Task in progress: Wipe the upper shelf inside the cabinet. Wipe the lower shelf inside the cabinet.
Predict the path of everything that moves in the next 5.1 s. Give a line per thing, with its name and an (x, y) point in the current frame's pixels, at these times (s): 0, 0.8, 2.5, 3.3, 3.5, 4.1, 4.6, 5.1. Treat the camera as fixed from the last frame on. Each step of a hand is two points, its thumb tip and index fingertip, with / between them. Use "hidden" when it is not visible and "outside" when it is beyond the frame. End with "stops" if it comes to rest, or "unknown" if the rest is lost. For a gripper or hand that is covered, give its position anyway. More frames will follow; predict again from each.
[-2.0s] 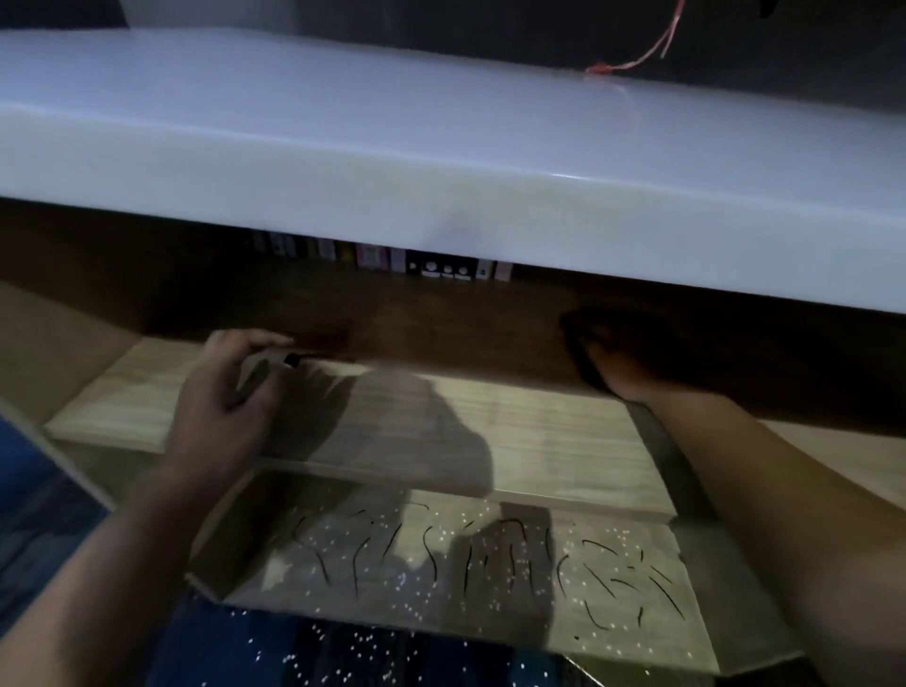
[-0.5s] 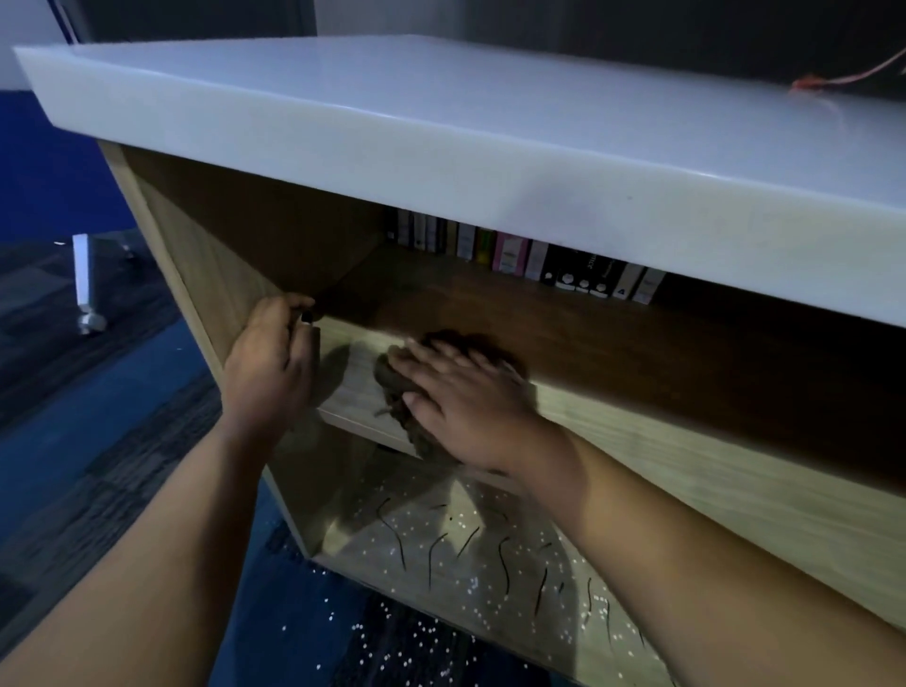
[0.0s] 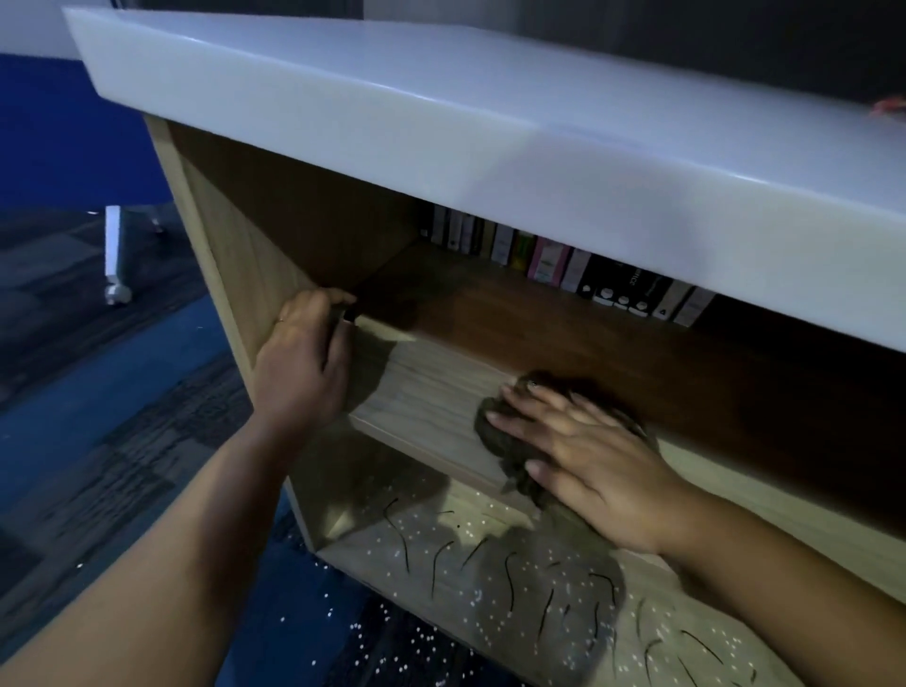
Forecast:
brown cleaning cloth: (545, 442) (653, 387) (391, 346) (443, 439) (505, 615) outside outside outside
left hand: (347, 317)/(355, 300) (352, 325)/(352, 315) (339, 522)/(348, 496) unknown
right hand: (534, 455)/(493, 409) (628, 385)/(614, 356) (335, 338)/(341, 317) (374, 473)/(349, 421) (492, 636)/(476, 561) outside outside outside

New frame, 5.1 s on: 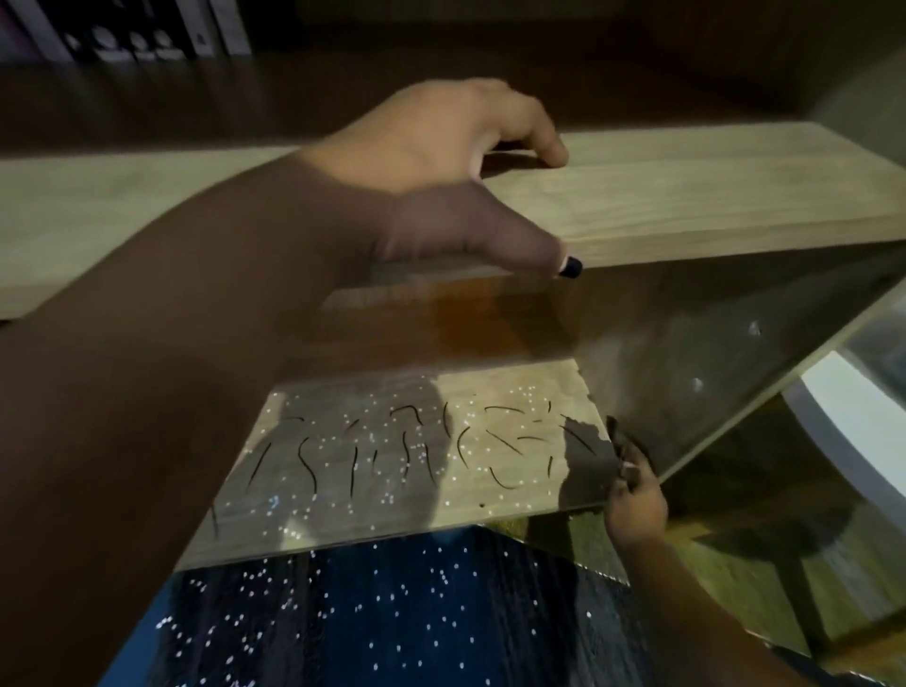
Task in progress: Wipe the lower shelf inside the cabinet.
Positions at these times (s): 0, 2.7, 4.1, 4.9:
brown cleaning cloth: (620, 450) (494, 403) (520, 453) (407, 513)
left hand: (576, 256)/(575, 155) (420, 561)/(421, 497) (384, 602)/(400, 565) (226, 538)/(218, 559)
right hand: (616, 479)/(622, 451) (482, 421)/(482, 402) (523, 460)/(522, 452) (418, 525)/(401, 506)

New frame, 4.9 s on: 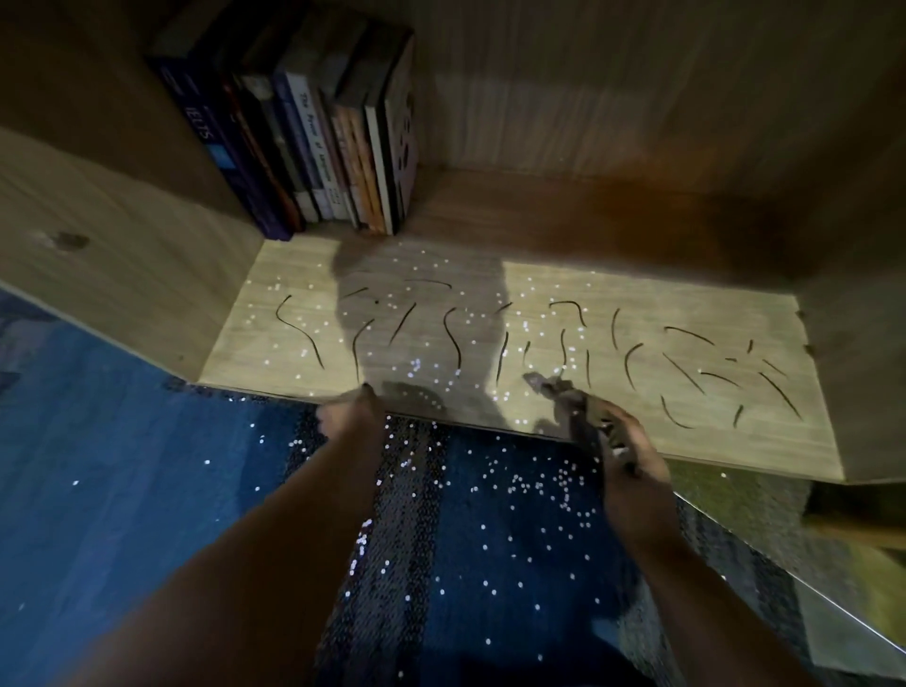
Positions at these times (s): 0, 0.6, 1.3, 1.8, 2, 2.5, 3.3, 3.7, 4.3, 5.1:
brown cleaning cloth: (587, 422) (616, 338) (631, 285) (531, 281) (486, 337) (584, 387) (484, 401) (724, 368) (517, 430) (402, 385)
left hand: (368, 387)/(356, 404) (399, 414)/(347, 385) (393, 410)/(356, 366) (383, 402)/(348, 351) (387, 402)/(349, 351) (378, 422)/(374, 370) (371, 519)/(367, 474) (429, 538)/(430, 488) (447, 546)/(452, 504) (358, 521)/(363, 485)
right hand: (597, 438)/(584, 412) (592, 352)/(599, 322) (631, 296)/(638, 276) (526, 311)/(509, 275) (495, 376)/(459, 338) (576, 394)/(579, 370) (487, 413)/(478, 383) (721, 385)/(722, 358) (529, 443)/(512, 412) (410, 418)/(382, 382)

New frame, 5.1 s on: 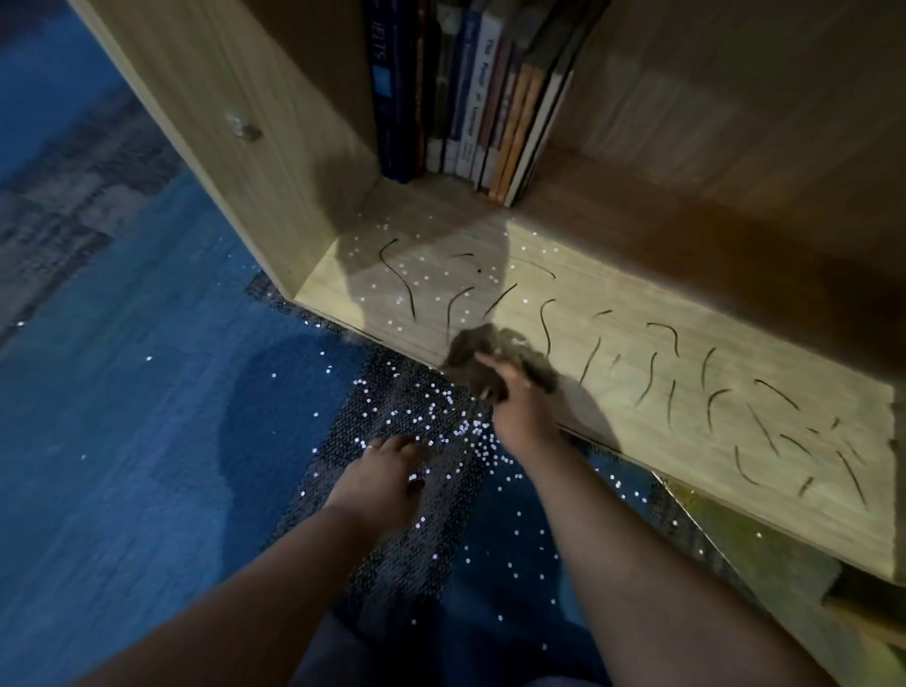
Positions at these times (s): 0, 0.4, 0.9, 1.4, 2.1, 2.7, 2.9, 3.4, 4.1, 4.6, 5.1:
brown cleaning cloth: (495, 361) (589, 354) (434, 336) (555, 314) (401, 326) (523, 266) (530, 244) (385, 311) (419, 249) (410, 309) (459, 279)
left hand: (421, 476)/(429, 444) (404, 485)/(406, 449) (369, 481)/(371, 448) (386, 479)/(385, 445) (346, 468)/(336, 426) (343, 449)/(291, 418) (344, 453)/(291, 418) (351, 448)/(293, 419) (347, 454)/(293, 420) (309, 366)/(290, 352) (247, 189)/(246, 210)
right hand: (494, 395)/(476, 353) (591, 363)/(597, 332) (443, 373)/(413, 326) (567, 325)/(571, 299) (432, 350)/(407, 306) (537, 284)/(538, 255) (533, 265)/(546, 245) (419, 330)/(382, 292) (423, 282)/(404, 245) (435, 343)/(413, 294) (482, 305)/(461, 262)

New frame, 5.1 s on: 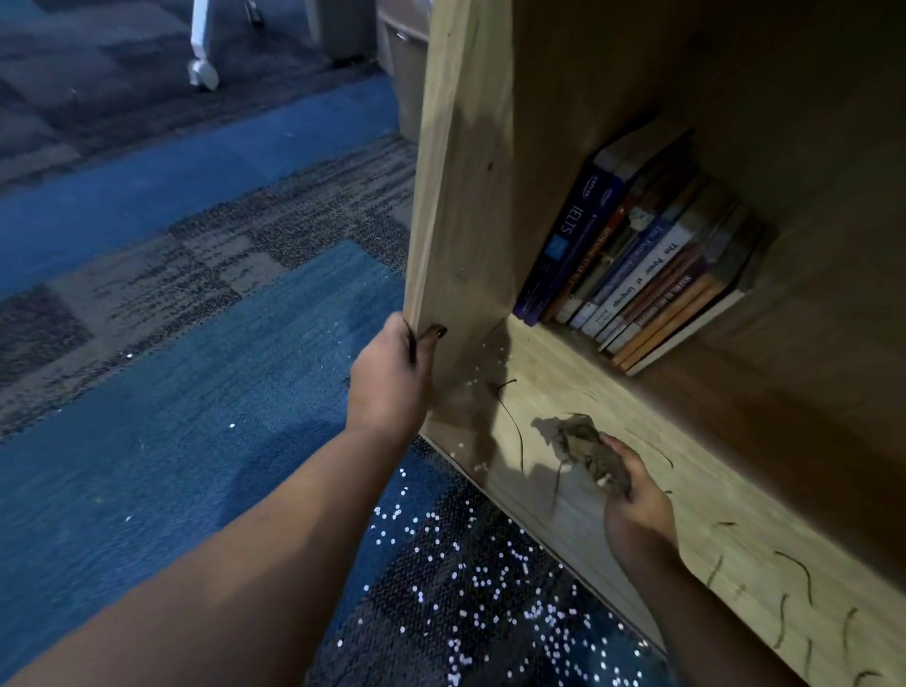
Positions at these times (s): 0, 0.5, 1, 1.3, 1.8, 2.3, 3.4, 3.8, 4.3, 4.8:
brown cleaning cloth: (592, 452) (516, 354) (447, 498) (531, 370) (449, 463) (492, 477) outside outside outside outside
left hand: (433, 324)/(419, 338) (432, 331)/(417, 337) (434, 327)/(414, 335) (432, 328)/(414, 333) (433, 327)/(412, 337) (430, 332)/(417, 337) (519, 598)/(546, 575) (573, 673)/(600, 658) outside outside
right hand: (613, 489)/(599, 435) (524, 372)/(524, 356) (476, 516)/(435, 485) (545, 387)/(537, 354) (458, 495)/(426, 456) (501, 509)/(487, 469) outside/(641, 671) outside outside outside

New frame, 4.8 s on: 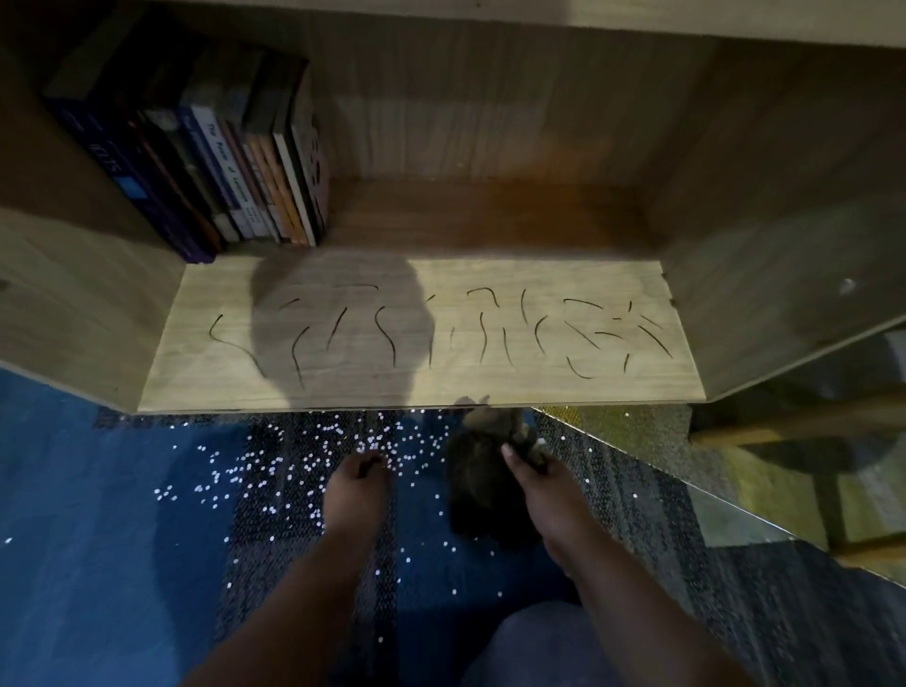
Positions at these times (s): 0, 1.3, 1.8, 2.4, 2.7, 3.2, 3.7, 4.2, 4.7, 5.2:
brown cleaning cloth: (493, 475) (674, 351) (663, 367) (654, 359) (657, 343) (649, 352) (647, 343) (644, 325) (645, 326) (652, 343)
left hand: (384, 464)/(395, 465) (537, 378)/(525, 333) (543, 389)/(521, 336) (546, 390)/(521, 339) (544, 390)/(522, 340) (545, 387)/(523, 337) (543, 390)/(523, 339) (550, 387)/(526, 340) (545, 391)/(524, 342) (531, 395)/(520, 345)
right hand: (499, 447)/(496, 453) (659, 347)/(681, 349) (659, 375)/(660, 363) (660, 375)/(657, 348) (659, 354)/(657, 329) (656, 369)/(650, 338) (649, 367)/(642, 333) (642, 353)/(639, 321) (640, 353)/(643, 323) (653, 364)/(650, 334)

